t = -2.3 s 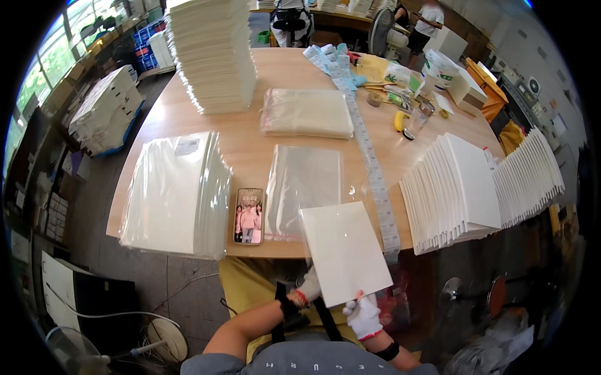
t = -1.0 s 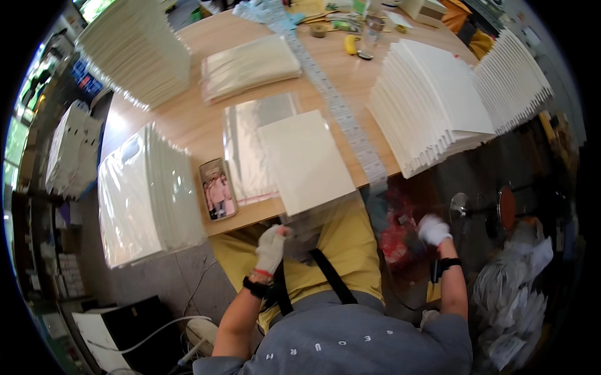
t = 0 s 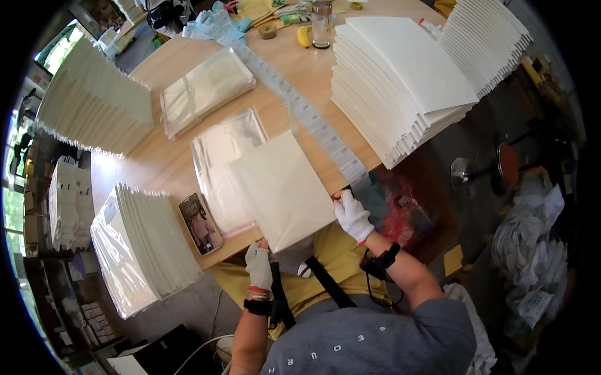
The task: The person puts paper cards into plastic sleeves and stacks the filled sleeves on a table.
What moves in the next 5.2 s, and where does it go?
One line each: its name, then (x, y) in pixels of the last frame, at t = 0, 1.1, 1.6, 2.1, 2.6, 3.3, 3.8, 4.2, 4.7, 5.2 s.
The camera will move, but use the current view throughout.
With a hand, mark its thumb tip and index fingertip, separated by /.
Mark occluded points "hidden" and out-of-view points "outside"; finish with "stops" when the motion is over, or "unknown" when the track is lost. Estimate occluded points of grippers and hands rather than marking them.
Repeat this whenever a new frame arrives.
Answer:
white paper card: (283, 190) (280, 190) (285, 199) (253, 212) (121, 259) (116, 256) stops
clear plastic sleeve: (283, 191) (280, 190) (285, 199) (253, 212) (121, 259) (116, 256) stops
white paper card: (415, 61) (415, 61) (415, 61) (415, 61) (415, 61) (419, 55) (413, 67) (430, 85) (354, 179) (306, 204)
clear plastic sleeve: (224, 164) (224, 164) (224, 164) (224, 164) (224, 164) (224, 164) (224, 164) (224, 164) (235, 170) (229, 165)
long strip of sticker labels: (300, 109) (273, 88) (263, 103) stops
small printed sticker label: hidden (317, 165) (282, 159) (254, 162) (111, 214) (106, 213) stops
left hand: (264, 241)/(269, 246) (337, 201)/(338, 198) (281, 247)/(281, 243) (245, 265)/(235, 251) (120, 298)/(115, 287) (138, 333)/(127, 336) (109, 287)/(96, 275) (238, 220)/(236, 212) (250, 188)/(248, 186) (233, 197)/(236, 199)
right hand: (336, 202)/(339, 199) (330, 156)/(326, 152) (285, 149)/(289, 144) (310, 216)/(301, 198) (141, 264)/(139, 255) (432, 109)/(433, 78) (463, 134)/(462, 123) (473, 170)/(454, 167) (414, 203)/(406, 191) (356, 218)/(350, 216)

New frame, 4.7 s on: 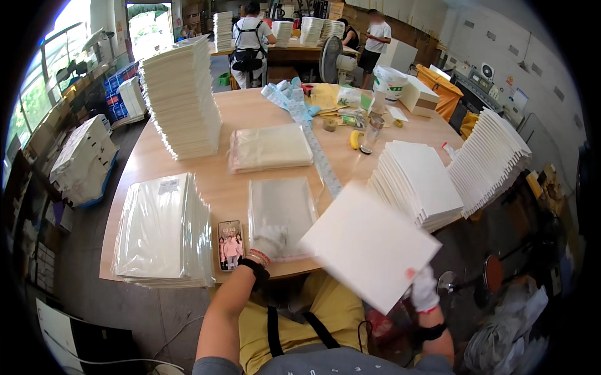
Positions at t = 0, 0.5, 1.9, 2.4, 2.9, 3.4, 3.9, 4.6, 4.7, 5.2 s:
white paper card: (371, 246) (327, 261) (303, 239) (306, 241) (304, 238) (301, 252) (305, 247) (305, 247) (305, 250) (306, 252)
clear plastic sleeve: (281, 217) (283, 210) (304, 243) (308, 246) (307, 241) (302, 251) (305, 247) (305, 247) (305, 250) (306, 252)
long strip of sticker labels: (324, 167) (324, 167) (324, 167) (324, 167) (324, 167) (324, 167) (335, 190) (331, 182) stops
small printed sticker label: hidden hidden hidden hidden hidden hidden (361, 263) (324, 224) (314, 219) (312, 218)
left hand: (281, 238)/(279, 236) (269, 237)/(269, 240) (279, 293)/(287, 294) (272, 294)/(276, 297) (279, 292)/(279, 290) (267, 289)/(268, 297) (345, 259)/(343, 265) (312, 275)/(307, 271) (276, 284)/(271, 279) (286, 293)/(283, 287)
right hand: (409, 268)/(404, 261) (360, 281)/(355, 279) (291, 297)/(292, 295) (418, 284)/(417, 283) (343, 281)/(342, 277) (344, 273)/(347, 271) (372, 261)/(369, 259) (335, 223)/(333, 223) (322, 217)/(320, 219) (320, 219)/(328, 216)

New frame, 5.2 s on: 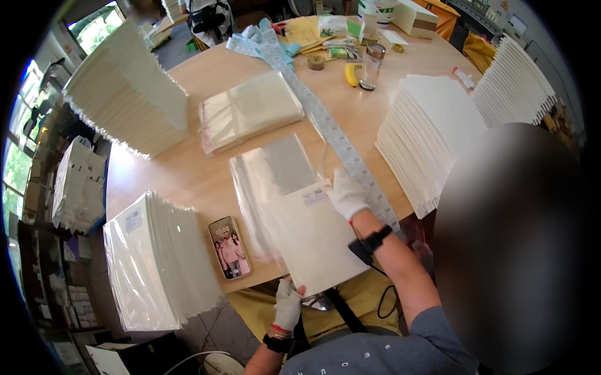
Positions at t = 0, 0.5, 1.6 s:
white paper card: (316, 239) (191, 266) (127, 288)
clear plastic sleeve: (316, 239) (191, 266) (127, 288)
small printed sticker label: (315, 196) (179, 200) (112, 241)
left hand: (303, 286)/(298, 276) (185, 323)/(160, 306) (226, 334)/(202, 328)
right hand: (326, 188)/(335, 181) (265, 271)/(253, 248) (487, 182)/(477, 179)

